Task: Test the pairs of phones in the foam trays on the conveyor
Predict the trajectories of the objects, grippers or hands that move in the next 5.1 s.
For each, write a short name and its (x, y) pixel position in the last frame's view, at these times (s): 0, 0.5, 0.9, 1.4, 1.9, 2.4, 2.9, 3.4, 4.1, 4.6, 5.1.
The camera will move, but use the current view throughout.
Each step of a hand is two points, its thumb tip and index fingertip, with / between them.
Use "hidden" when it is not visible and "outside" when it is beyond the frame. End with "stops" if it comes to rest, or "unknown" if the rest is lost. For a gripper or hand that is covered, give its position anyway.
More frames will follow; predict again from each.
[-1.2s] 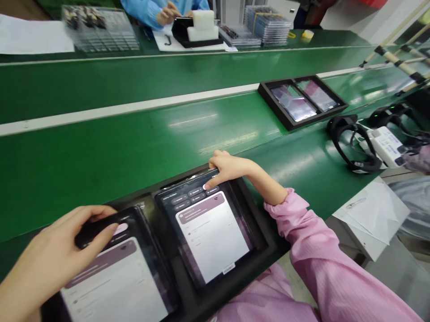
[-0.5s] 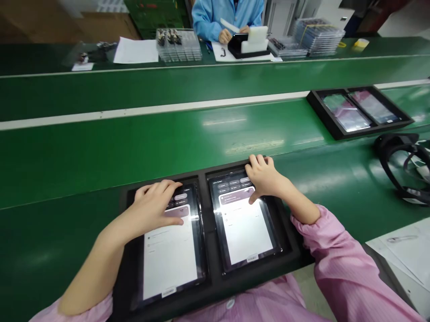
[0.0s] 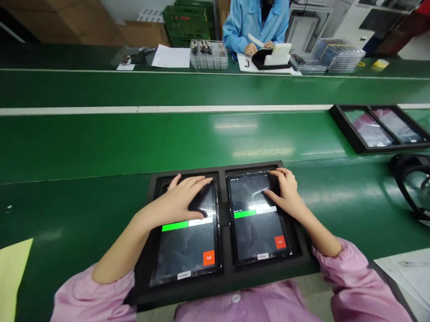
left hand: (204, 209)/(211, 178) (212, 214)/(214, 188) (216, 216)/(218, 198) (209, 195)/(216, 194) (211, 195)/(216, 195) (211, 193)/(216, 192) (211, 191)/(215, 191) (193, 199)/(194, 181) (190, 203)/(194, 182) (170, 204)/(174, 186) (167, 213)/(168, 190)
right hand: (267, 190)/(270, 173) (283, 190)/(278, 186) (285, 194)/(279, 193) (285, 193)/(278, 186) (286, 193)/(277, 187) (285, 193)/(277, 186) (285, 193)/(277, 186) (285, 194)/(277, 186) (284, 193)/(277, 187) (250, 193)/(249, 173) (250, 195)/(250, 175)

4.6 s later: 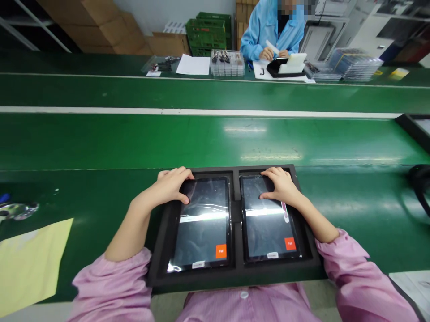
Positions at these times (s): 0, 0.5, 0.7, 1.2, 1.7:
left hand: (187, 198)/(191, 181) (185, 206)/(187, 184) (184, 243)/(183, 210) (183, 247)/(186, 215) (225, 208)/(232, 186)
right hand: (260, 194)/(261, 175) (260, 196)/(262, 176) (260, 197)/(261, 176) (262, 197)/(263, 185) (252, 272)/(259, 248)

